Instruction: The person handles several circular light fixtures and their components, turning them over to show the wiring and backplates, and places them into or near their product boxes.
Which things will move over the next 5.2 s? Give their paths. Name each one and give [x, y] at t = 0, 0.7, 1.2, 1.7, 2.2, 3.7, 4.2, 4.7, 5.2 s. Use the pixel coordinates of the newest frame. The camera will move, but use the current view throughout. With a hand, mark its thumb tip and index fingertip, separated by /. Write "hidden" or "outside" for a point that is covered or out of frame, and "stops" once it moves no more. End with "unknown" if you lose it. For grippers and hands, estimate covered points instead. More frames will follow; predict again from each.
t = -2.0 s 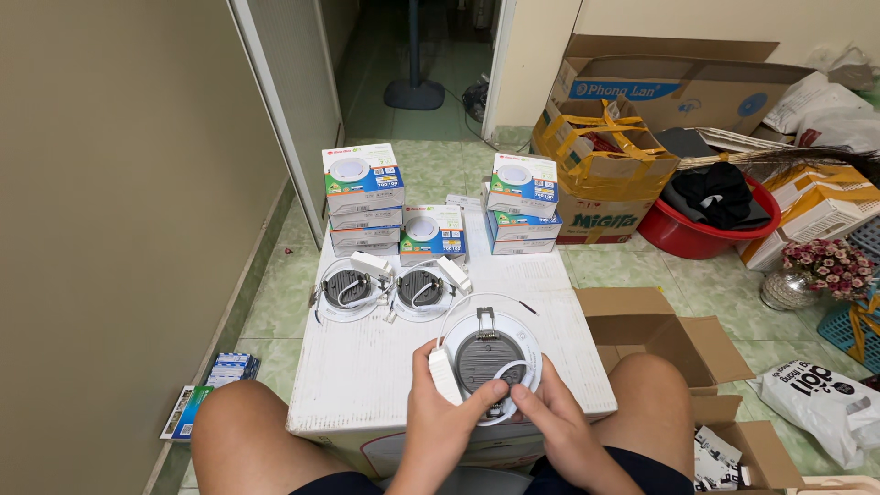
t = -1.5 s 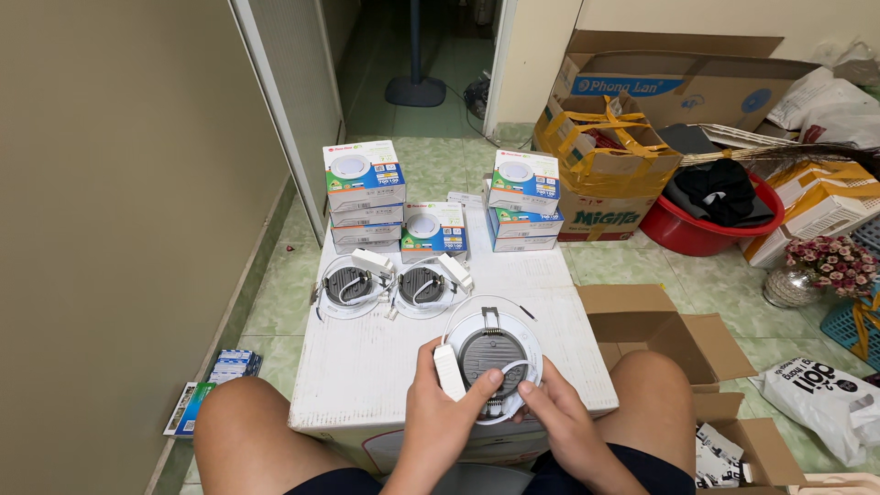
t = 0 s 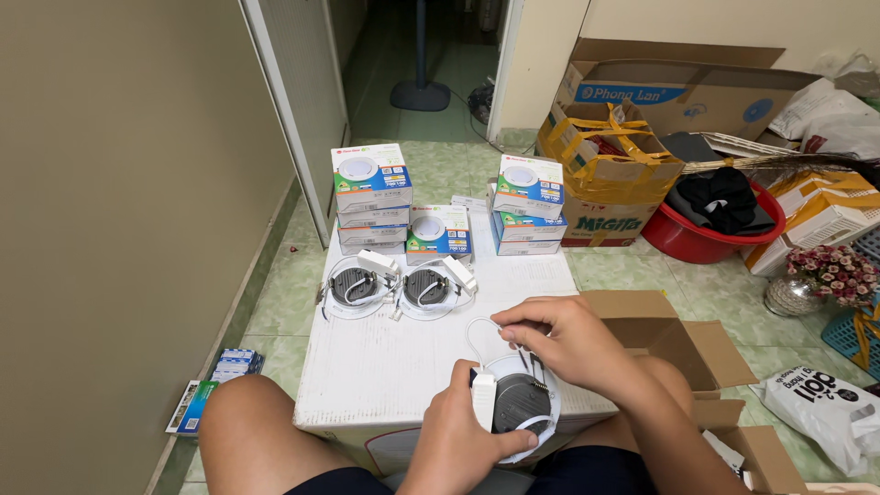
round LED downlight with driver: [517, 404] [517, 396] [507, 372] [503, 369] [515, 383] hidden [431, 374] [426, 381] [429, 371]
downlight product box: [529, 184] [529, 184] [529, 184] [529, 184] [529, 184] [524, 171] [519, 292] [537, 351] [531, 361]
left hand: [534, 439]/[483, 374] [534, 425]/[486, 371] [525, 391]/[473, 328] [508, 374]/[473, 325] [484, 367]/[490, 328] unknown
right hand: [505, 334]/[494, 322] [518, 335]/[512, 343] [552, 378]/[531, 343] [532, 384]/[521, 331] [548, 393]/[536, 350] [486, 178]/[549, 156] [511, 335]/[546, 275] [518, 351]/[512, 321] [524, 355]/[516, 298]

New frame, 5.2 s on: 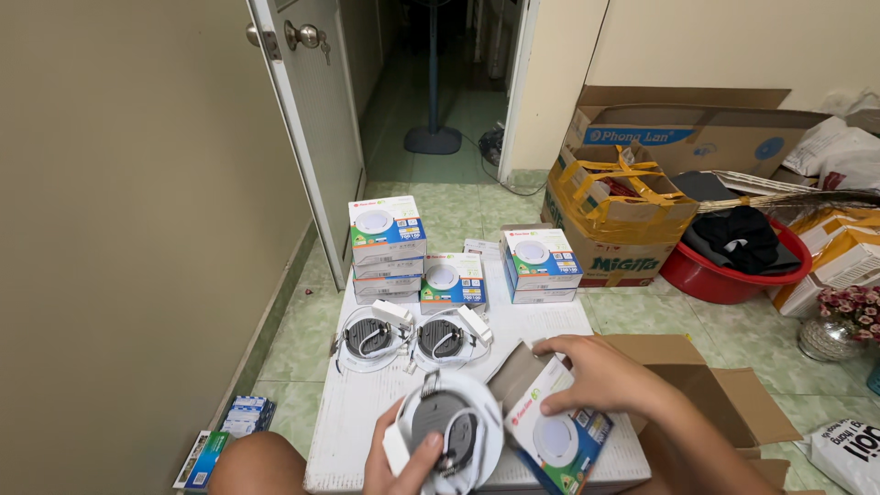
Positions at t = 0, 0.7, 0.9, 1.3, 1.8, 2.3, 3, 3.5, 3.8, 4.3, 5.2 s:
round LED downlight with driver: [447, 430] [485, 388] [478, 377] [495, 373] [539, 390] [543, 400] [537, 434] [535, 450] [532, 461] [534, 447] [554, 329]
downlight product box: [554, 425] [524, 460] [519, 459] [529, 444] [548, 448] [552, 452] [542, 464] [539, 467] [537, 467] [547, 456] [557, 343]
left hand: [436, 438]/[413, 402] [482, 390]/[447, 351] [474, 380]/[440, 340] [495, 387]/[453, 337] [532, 413]/[501, 359] [535, 426]/[505, 378] [503, 458]/[499, 395] [505, 472]/[494, 426] [509, 482]/[485, 457] [513, 482]/[496, 449] [412, 373]/[408, 366]
right hand: [545, 413]/[535, 350] [527, 437]/[520, 387] [527, 437]/[521, 385] [539, 430]/[547, 380] [570, 398]/[568, 361] [572, 390]/[563, 380] [567, 417]/[558, 405] [567, 431]/[557, 421] [565, 446]/[552, 439] [563, 483]/[565, 399] [566, 375]/[587, 328]

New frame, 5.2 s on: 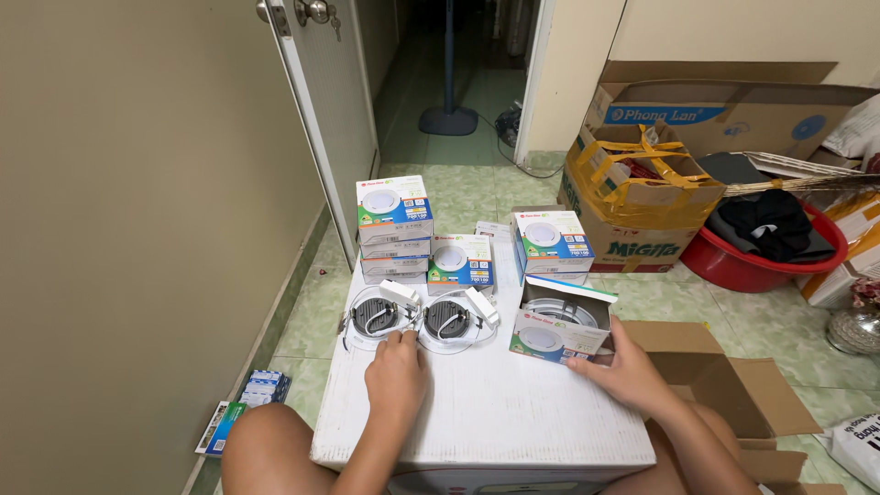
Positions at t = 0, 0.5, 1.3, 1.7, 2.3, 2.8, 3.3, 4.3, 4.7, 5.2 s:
small white wire connector: hidden hidden [550, 391] [554, 394] [558, 402] [562, 399] [563, 404] [562, 400] [567, 403] [570, 413]
left hand: [415, 353]/[412, 347] [519, 382]/[507, 357] [538, 392]/[542, 358] [543, 394]/[543, 359] [544, 392]/[548, 365] [553, 401]/[552, 357] [552, 403]/[555, 360] [553, 396]/[549, 364] [557, 404]/[555, 364] [560, 412]/[562, 371]
right hand: [570, 360]/[595, 314] [575, 382]/[573, 360] [559, 388]/[553, 353] [556, 393]/[559, 357] [564, 384]/[551, 362] [565, 387]/[555, 363] [574, 390]/[555, 357] [572, 395]/[557, 362] [566, 398]/[562, 368] [569, 402]/[567, 366]

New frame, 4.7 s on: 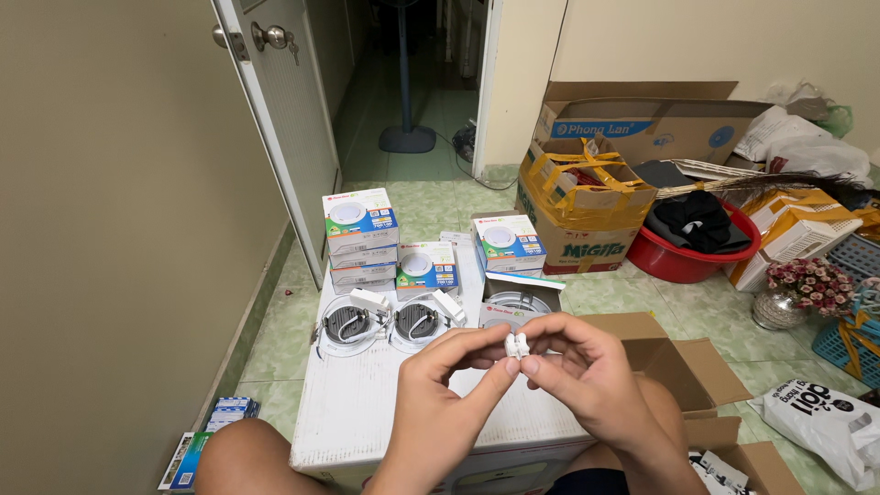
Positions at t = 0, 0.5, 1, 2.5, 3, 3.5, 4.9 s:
round LED downlight with driver: [517, 302] [517, 302] [517, 302] [517, 302] [517, 302] [517, 302] [525, 326]
small white wire connector: [517, 345] [519, 348] [511, 353] [510, 351] [505, 349] [503, 350] [541, 346]
left hand: [515, 362]/[511, 330] [517, 366]/[516, 332] [504, 359]/[506, 343] [500, 357]/[504, 337] [506, 359]/[497, 340] [493, 355]/[497, 342] [505, 308]/[512, 301]
right hand: [524, 364]/[520, 339] [527, 366]/[523, 336] [509, 369]/[510, 339] [509, 370]/[513, 340] [505, 364]/[506, 338] [503, 369]/[509, 340] [545, 359]/[547, 339]

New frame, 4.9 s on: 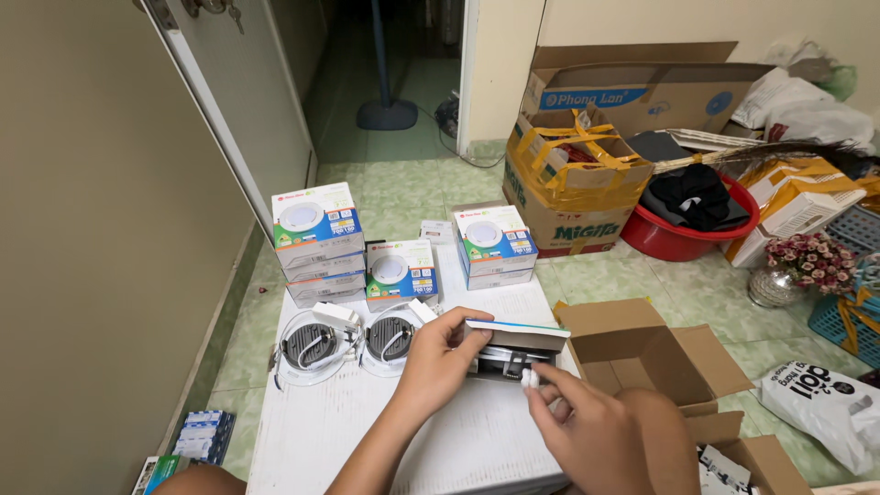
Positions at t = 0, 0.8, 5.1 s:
downlight product box: [513, 352] [515, 343] [393, 263]
left hand: [486, 334]/[493, 325] [483, 324]/[489, 313] [426, 488]/[429, 474]
right hand: [535, 394]/[536, 369] [553, 342]/[557, 305] [419, 451]/[406, 391]

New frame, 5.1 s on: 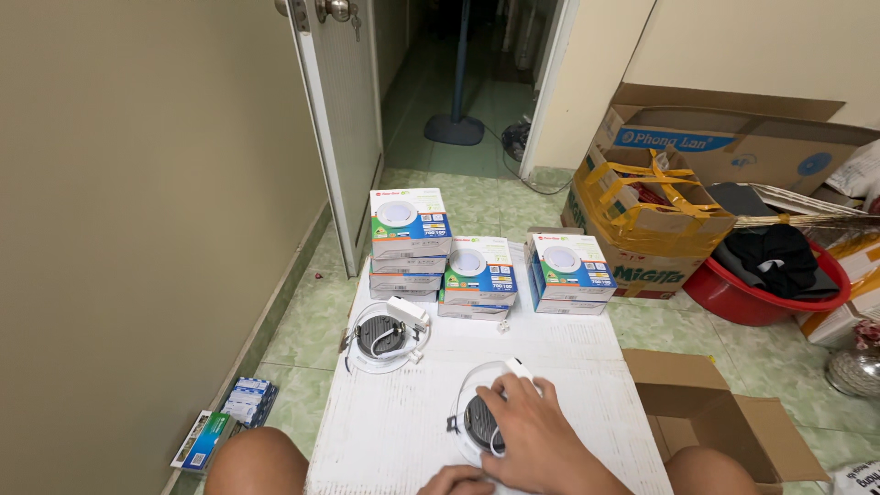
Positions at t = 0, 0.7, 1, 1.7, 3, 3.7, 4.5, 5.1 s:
round LED downlight with driver: [488, 422] [529, 391] [564, 374] [541, 363] [594, 373] [583, 357] [583, 358] [577, 350]
left hand: outside/[489, 483] [513, 428]/[481, 375] [541, 421]/[531, 403] [508, 380]/[493, 364] [524, 377]/[540, 358] [524, 369]/[521, 325] [527, 371]/[524, 329] [526, 352]/[525, 360]
right hand: [486, 457]/[479, 395] [557, 400]/[522, 365] [598, 410]/[571, 346] [630, 405]/[591, 347] [645, 387]/[645, 359] [639, 376]/[633, 343] [643, 381]/[629, 337] [636, 358]/[621, 381]

